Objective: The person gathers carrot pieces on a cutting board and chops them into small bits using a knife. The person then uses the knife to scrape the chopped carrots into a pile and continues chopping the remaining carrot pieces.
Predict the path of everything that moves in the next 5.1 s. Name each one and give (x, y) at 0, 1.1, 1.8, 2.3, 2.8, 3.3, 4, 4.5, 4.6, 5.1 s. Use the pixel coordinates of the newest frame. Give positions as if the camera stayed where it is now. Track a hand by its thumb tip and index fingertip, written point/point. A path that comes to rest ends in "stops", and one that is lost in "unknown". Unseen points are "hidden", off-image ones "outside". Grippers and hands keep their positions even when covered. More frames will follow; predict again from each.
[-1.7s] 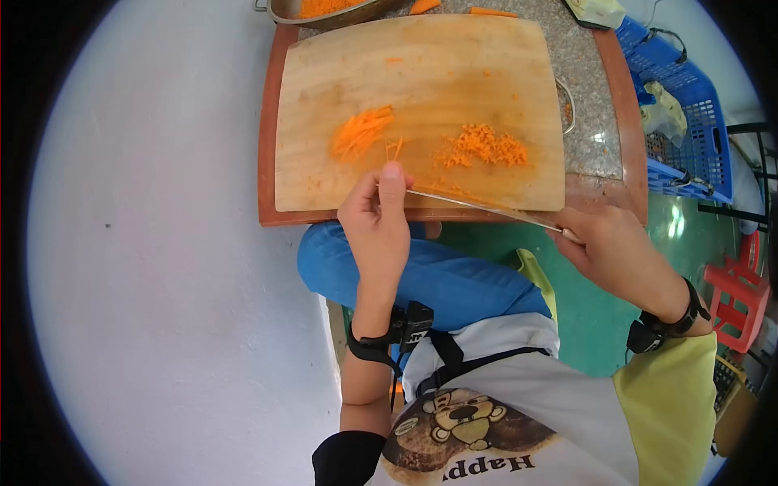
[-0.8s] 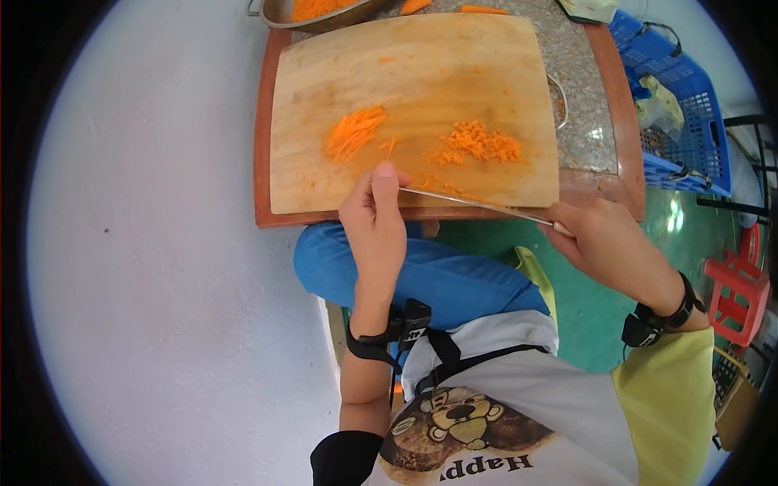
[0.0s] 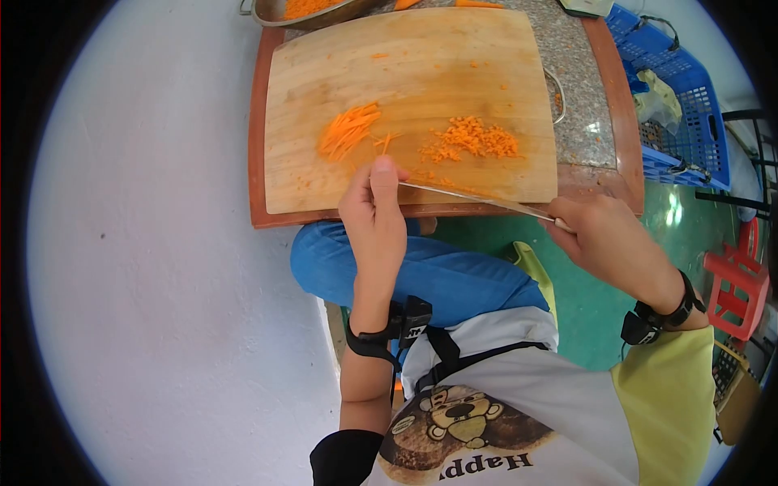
steel cleaver with black handle: (490, 202) (484, 198) (476, 204) (462, 201) (458, 208) (493, 151) (539, 113) (543, 114) (546, 115) (559, 125)
left hand: (376, 159)/(403, 179) (364, 156)/(393, 176) (354, 167)/(386, 183) (349, 160)/(373, 179) (342, 174)/(372, 185) (386, 111)/(396, 135) (540, 180)/(469, 109) (544, 167)/(472, 97) (553, 154)/(480, 76) (500, 106)/(449, 55)
right hand: (547, 227)/(562, 223) (545, 222)/(562, 221) (541, 229)/(559, 226) (528, 223)/(544, 221) (524, 232)/(534, 225) (558, 173)/(572, 177) (573, 180)/(587, 212) (575, 181)/(583, 216) (575, 185)/(583, 217) (578, 188)/(580, 228)

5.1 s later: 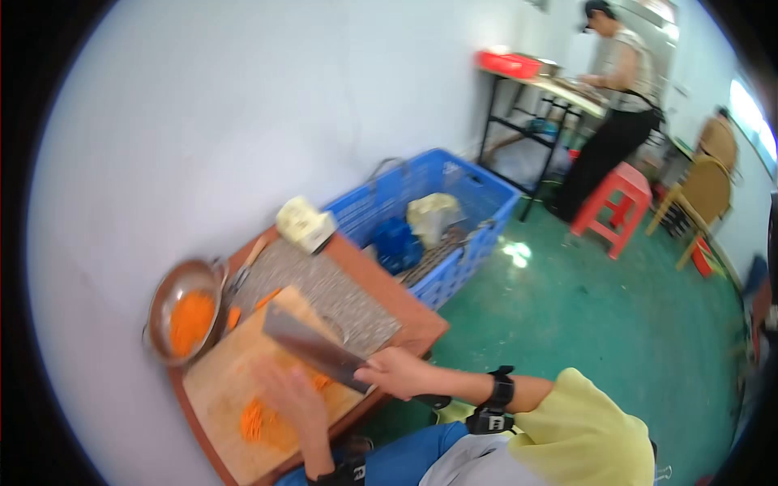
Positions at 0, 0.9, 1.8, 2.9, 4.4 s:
steel cleaver with black handle: (323, 354) (348, 363) (353, 371) (337, 402) (315, 371)
left hand: (298, 366)/(263, 355) (330, 394)/(291, 365) (349, 379)/(319, 355) (228, 384)/(233, 380) (229, 432)/(234, 426)
right hand: (359, 370)/(384, 384) (389, 362)/(386, 347) (392, 361)/(384, 354) (381, 391)/(389, 381) (353, 359)/(369, 350)

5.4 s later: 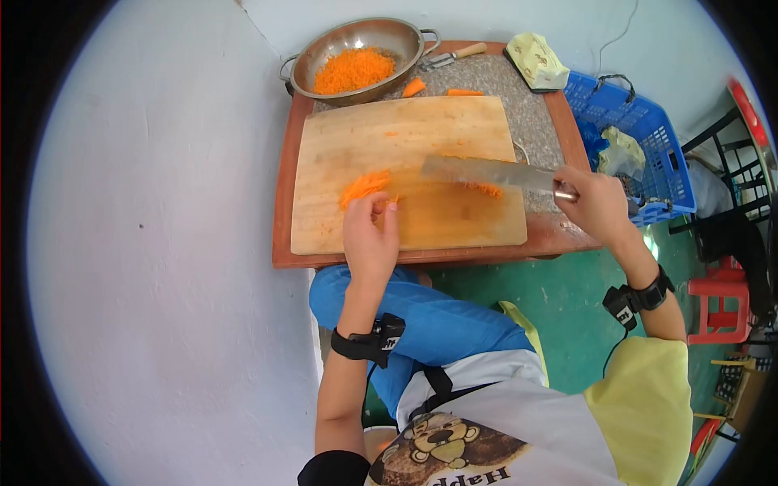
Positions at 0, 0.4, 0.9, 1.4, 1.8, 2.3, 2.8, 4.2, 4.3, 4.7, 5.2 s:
steel cleaver with black handle: (501, 174) (528, 192) (536, 191) (520, 136) (468, 131) (467, 133) (468, 138) (495, 191) (496, 203) (489, 214) (474, 214)
bunch of thin carrot strips: (365, 186) (365, 186) (365, 186) (365, 186) (366, 186) (366, 181) (354, 175) (447, 217) (448, 217) (444, 217) (436, 216)
pile of diced carrot: (483, 187) (465, 172) stops
left hand: (391, 201)/(387, 200) (527, 219)/(517, 164) (502, 194)/(481, 158) (417, 168)/(409, 159) (368, 202)/(351, 177) (361, 193)/(353, 189) (351, 184)/(345, 182) (428, 225)/(420, 207) (431, 227)/(423, 210) (435, 235)/(424, 208) (424, 219)/(410, 213)
right hand: (561, 193)/(564, 183) (575, 204)/(564, 182) (587, 203)/(581, 180) (567, 167)/(570, 157) (512, 150)/(520, 149) (513, 151)/(520, 154) (511, 157)/(520, 156) (549, 226)/(554, 229) (545, 236)/(548, 237) (532, 252)/(533, 248) (521, 245)/(526, 250)

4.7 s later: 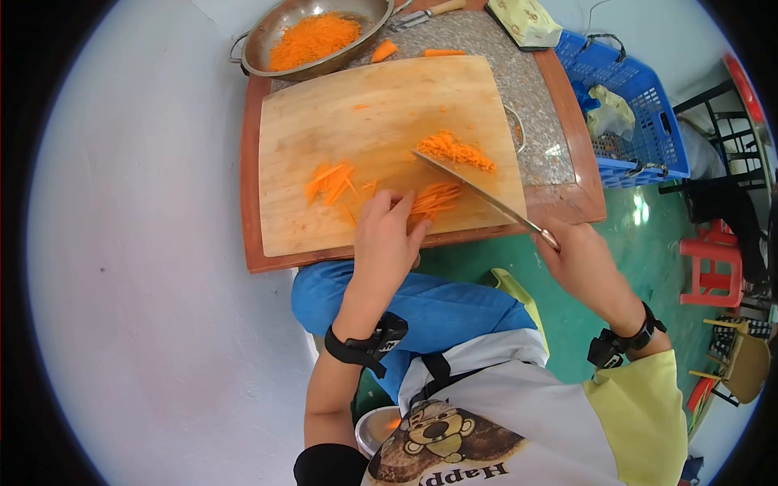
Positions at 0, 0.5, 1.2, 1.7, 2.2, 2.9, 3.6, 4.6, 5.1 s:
steel cleaver with black handle: (486, 196) (469, 197) (494, 192) (477, 188) (461, 178) (462, 182) (458, 175) (450, 162) (444, 165)
left hand: (424, 222)/(409, 192) (410, 206)/(393, 200) (416, 192)/(410, 186) (423, 217)/(407, 183) (424, 222)/(413, 198) (430, 203)/(421, 194) stops
right hand: (538, 238)/(538, 233) (526, 232)/(531, 236) (547, 233)/(551, 238) (528, 225)/(544, 199) (517, 213)/(523, 197) (522, 221)/(520, 213) (523, 219)/(528, 215) (513, 190)/(520, 188) (510, 193)/(517, 190)

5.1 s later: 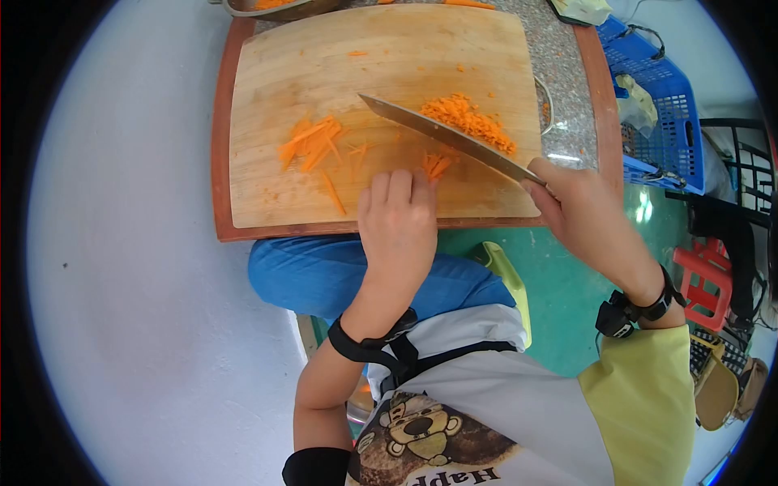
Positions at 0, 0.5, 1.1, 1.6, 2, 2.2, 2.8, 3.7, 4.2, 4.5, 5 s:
steel cleaver with black handle: (456, 140) (456, 152) (453, 141) (453, 133) (449, 168) (453, 156) (443, 163) (442, 170) (448, 150) (446, 166) (446, 150)
left hand: (429, 185)/(420, 173) (431, 186)/(422, 174) (431, 185)/(421, 177) (430, 185)/(420, 179) (426, 193)/(421, 188) (423, 192)/(419, 183) (423, 200)/(420, 189) (425, 202)/(423, 194) (422, 219)/(422, 183) (424, 225)/(422, 183) (424, 201)/(421, 190)
right hand: (533, 189)/(542, 187) (532, 195)/(542, 193) (533, 188)/(542, 186) (530, 192)/(540, 192) (528, 219)/(539, 220) (531, 215)/(543, 217) (508, 213)/(519, 211) (516, 227)/(519, 221) (523, 217)/(539, 221) (521, 227)/(533, 228) (511, 214)/(527, 219)

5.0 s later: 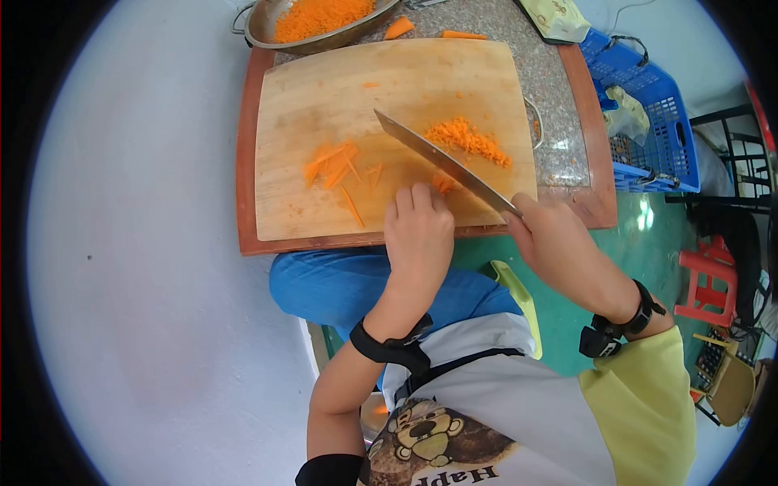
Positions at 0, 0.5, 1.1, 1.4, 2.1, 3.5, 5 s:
steel cleaver with black handle: (450, 165) (453, 174) (455, 186) (449, 164) (438, 175) (446, 170) (444, 179)
left hand: (433, 212)/(430, 203) (431, 238)/(431, 199) (434, 236)/(431, 198) (433, 214)/(429, 201) (432, 216)/(430, 208) (432, 215)/(430, 201) (433, 232)/(435, 204)
right hand: (508, 216)/(523, 220) (514, 225)/(527, 229) (505, 228)/(517, 230) (510, 221)/(522, 226) (504, 230)/(509, 227) (504, 226)/(517, 231) (507, 233)/(515, 236)

